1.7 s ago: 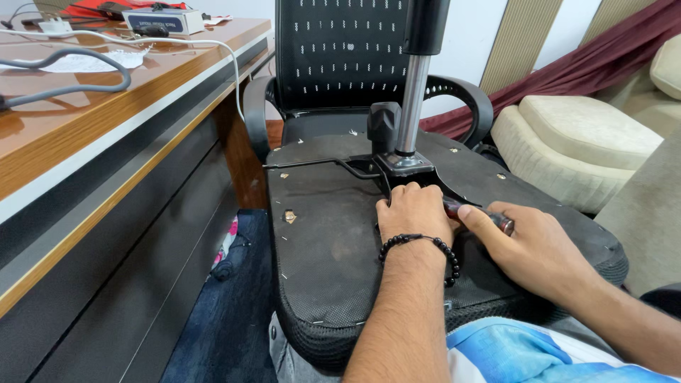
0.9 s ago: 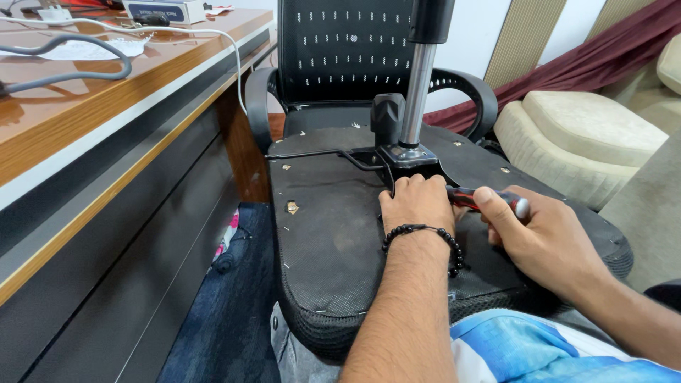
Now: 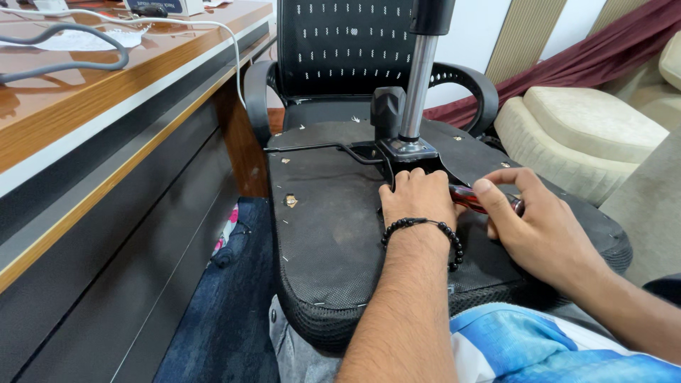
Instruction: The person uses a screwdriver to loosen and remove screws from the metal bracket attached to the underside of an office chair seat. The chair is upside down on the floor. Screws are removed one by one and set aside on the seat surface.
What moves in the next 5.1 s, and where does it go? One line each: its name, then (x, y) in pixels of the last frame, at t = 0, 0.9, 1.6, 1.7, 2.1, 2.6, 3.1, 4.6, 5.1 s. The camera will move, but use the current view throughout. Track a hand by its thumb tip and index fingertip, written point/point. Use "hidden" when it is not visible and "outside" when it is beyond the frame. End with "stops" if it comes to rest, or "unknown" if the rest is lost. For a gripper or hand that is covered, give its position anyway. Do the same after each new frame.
left hand: (464, 207)/(439, 189) (460, 199)/(440, 187) (450, 199)/(438, 185) (457, 208)/(443, 188) (464, 206)/(438, 187) (462, 210)/(439, 190) (465, 211)/(438, 189) (469, 216)/(444, 191) (463, 208)/(442, 191)
right hand: (484, 191)/(493, 189) (476, 200)/(499, 177) (471, 214)/(498, 185) (478, 196)/(498, 201) (479, 209)/(497, 207) (469, 218)/(495, 196) (476, 213)/(487, 184) (485, 190)/(502, 193) (478, 207)/(498, 194)

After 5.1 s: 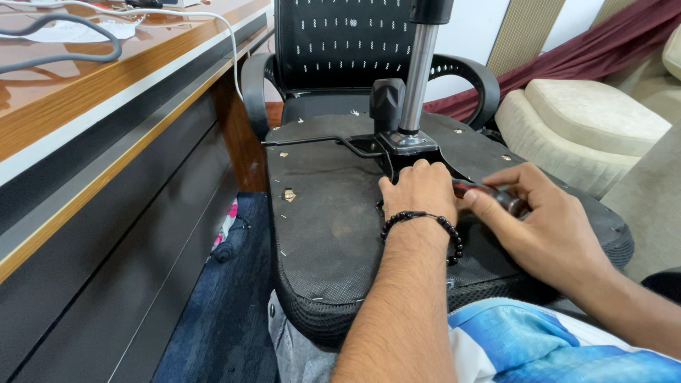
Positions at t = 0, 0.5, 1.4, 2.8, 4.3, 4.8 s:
right hand: (475, 199)/(496, 187) (478, 199)/(489, 186) (478, 193)/(490, 193) (470, 203)/(470, 184) (470, 199)/(479, 184) (474, 188)/(484, 198)

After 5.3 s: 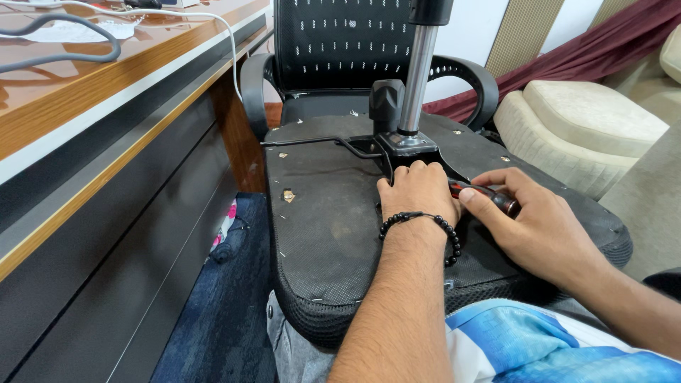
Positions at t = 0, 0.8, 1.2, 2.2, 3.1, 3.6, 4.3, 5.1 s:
right hand: (466, 195)/(483, 185) (482, 212)/(481, 181) (470, 193)/(493, 172) (476, 200)/(483, 180) (474, 202)/(481, 181) (472, 195)/(474, 179) (476, 195)/(483, 182) (477, 199)/(483, 185)

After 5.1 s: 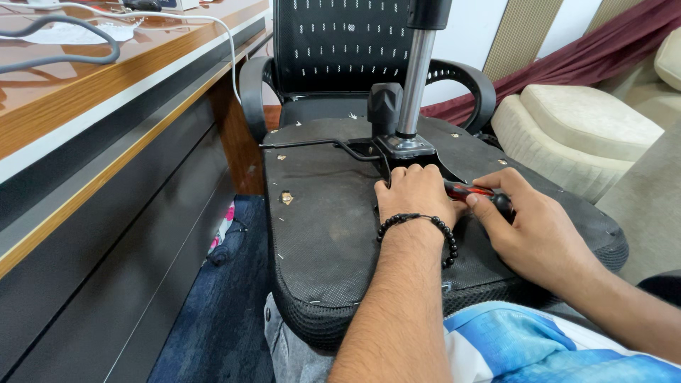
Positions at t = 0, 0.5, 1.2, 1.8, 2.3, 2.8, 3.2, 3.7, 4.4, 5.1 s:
left hand: (466, 207)/(432, 185) (466, 206)/(432, 184) (457, 204)/(437, 188) (457, 204)/(435, 189) (451, 204)/(434, 187) (460, 204)/(435, 188) (460, 203)/(436, 187) (459, 203)/(436, 187) (461, 207)/(434, 188) (464, 208)/(434, 187)
right hand: (476, 203)/(482, 189) (472, 191)/(481, 194) (467, 202)/(482, 179) (461, 201)/(473, 190) (461, 202)/(473, 191) (468, 209)/(471, 186) (465, 201)/(475, 187) (463, 201)/(475, 188) (465, 206)/(465, 184) (469, 211)/(474, 189)

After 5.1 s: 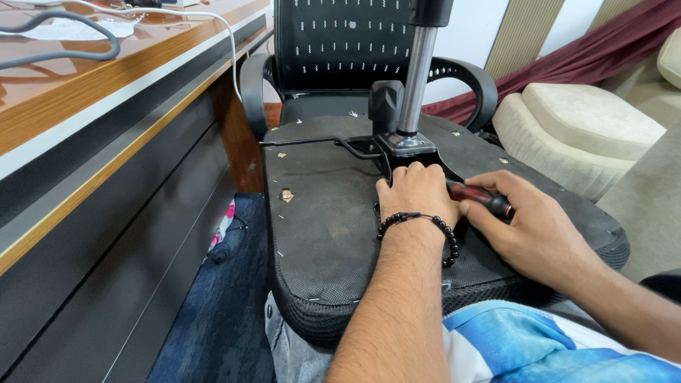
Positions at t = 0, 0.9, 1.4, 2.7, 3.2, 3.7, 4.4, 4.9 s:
right hand: (470, 209)/(474, 187) (469, 205)/(485, 176) (466, 208)/(477, 178) (480, 202)/(501, 213) (477, 188)/(497, 230) (479, 188)/(506, 224) (485, 183)/(503, 214) (474, 202)/(501, 201)

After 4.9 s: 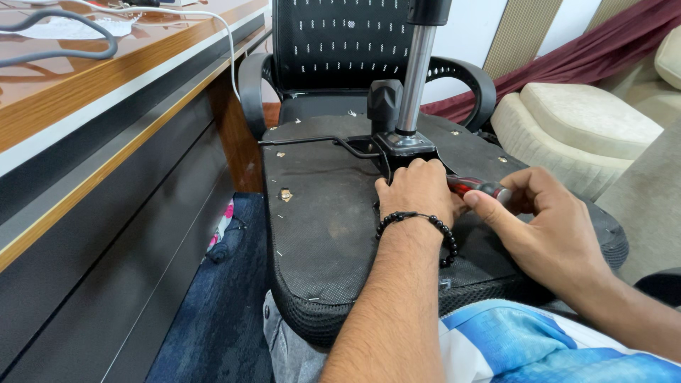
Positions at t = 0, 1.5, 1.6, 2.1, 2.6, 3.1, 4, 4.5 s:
right hand: (475, 200)/(502, 199) (484, 196)/(498, 174) (482, 188)/(492, 184) (480, 210)/(475, 181) (479, 210)/(471, 186) (475, 202)/(474, 176) (475, 193)/(487, 189) (468, 205)/(475, 180)

